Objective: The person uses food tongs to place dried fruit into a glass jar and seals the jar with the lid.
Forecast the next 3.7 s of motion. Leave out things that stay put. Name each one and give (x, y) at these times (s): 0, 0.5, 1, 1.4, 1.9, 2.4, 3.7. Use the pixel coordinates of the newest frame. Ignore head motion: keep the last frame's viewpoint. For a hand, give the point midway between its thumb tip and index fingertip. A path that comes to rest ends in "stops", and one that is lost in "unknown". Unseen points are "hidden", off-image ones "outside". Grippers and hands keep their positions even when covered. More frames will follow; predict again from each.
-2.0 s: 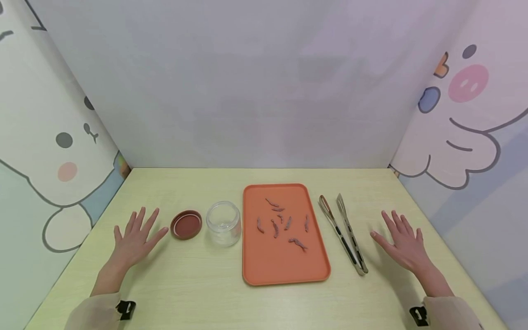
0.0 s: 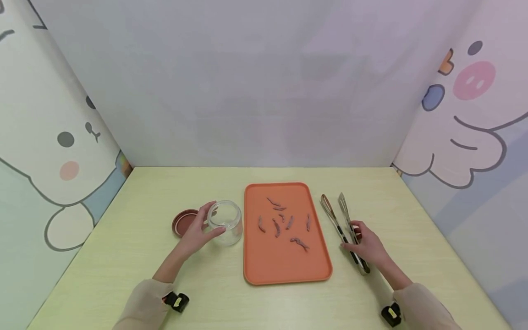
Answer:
metal food tongs: (346, 233) (350, 232) (352, 222) (347, 214) (335, 204) (315, 203) (290, 203)
right hand: (348, 236) (356, 235) (363, 231) (358, 227) (346, 216) (325, 214) (300, 212)

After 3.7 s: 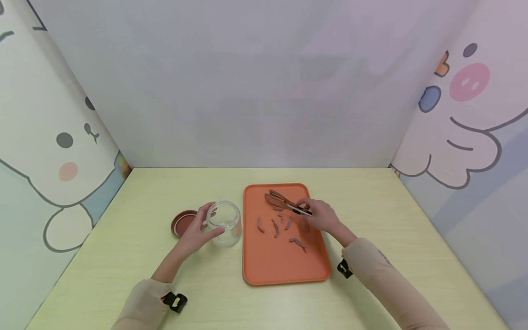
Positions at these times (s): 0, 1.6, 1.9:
right hand: (299, 213) (311, 208) (306, 206)

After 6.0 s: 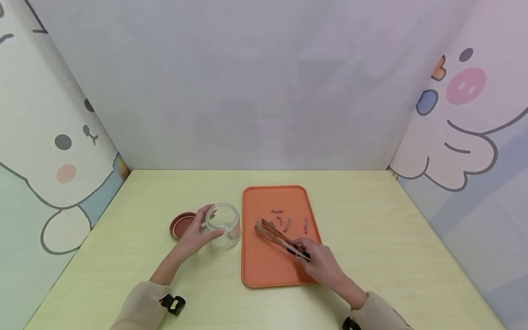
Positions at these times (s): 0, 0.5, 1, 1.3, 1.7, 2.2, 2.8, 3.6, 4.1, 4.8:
metal food tongs: (284, 241) (283, 241) (284, 241) (289, 239) (295, 230) (293, 217) (270, 221) (260, 226) (275, 217) (302, 211)
dried fruit strip: hidden hidden (263, 228) (267, 225) (273, 214) (267, 200) (237, 201) hidden hidden hidden
right hand: (293, 256) (293, 255) (296, 256) (301, 254) (308, 246) (307, 236) (285, 238) (273, 242) (288, 234) (315, 225)

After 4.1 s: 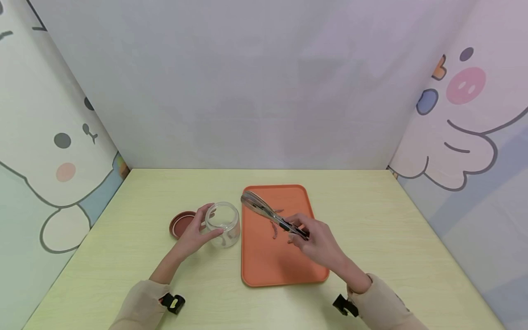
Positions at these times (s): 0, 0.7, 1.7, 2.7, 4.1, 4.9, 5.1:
metal food tongs: (275, 216) (302, 210) (303, 214) (301, 217) (303, 206) (279, 213) (271, 216)
dried fruit strip: (278, 211) (278, 211) (278, 211) (278, 210) (276, 194) (242, 201) (235, 206)
right hand: (288, 233) (315, 224) (316, 224) (315, 227) (318, 219) (295, 226) (288, 228)

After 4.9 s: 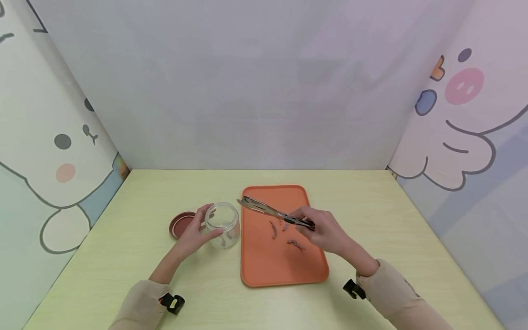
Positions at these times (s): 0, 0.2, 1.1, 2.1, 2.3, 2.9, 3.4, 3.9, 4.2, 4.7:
metal food tongs: (278, 214) (271, 216) (255, 221) (297, 218) (297, 225) (294, 235) (293, 235) (292, 237) (293, 236) (296, 226)
dried fruit strip: (242, 202) (234, 206) (221, 215) hidden hidden hidden hidden hidden hidden hidden
dried fruit strip: (274, 230) (274, 230) (274, 230) (274, 230) (274, 230) (274, 230) (274, 230) (273, 230) (273, 229) (274, 219)
right hand: (294, 226) (287, 228) (269, 234) (311, 231) (311, 239) (308, 249) (306, 249) (306, 250) (306, 249) (310, 240)

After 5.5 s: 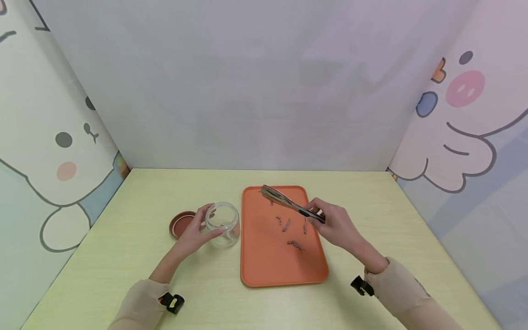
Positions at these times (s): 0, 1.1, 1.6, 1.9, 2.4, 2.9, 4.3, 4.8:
metal food tongs: (293, 204) (258, 214) (254, 216) (258, 213) (276, 207) (294, 212) (298, 225) (298, 226)
dried fruit strip: (271, 196) (231, 205) hidden hidden hidden hidden hidden hidden
right hand: (308, 219) (273, 226) (268, 228) (272, 226) (290, 221) (307, 227) (311, 238) (312, 239)

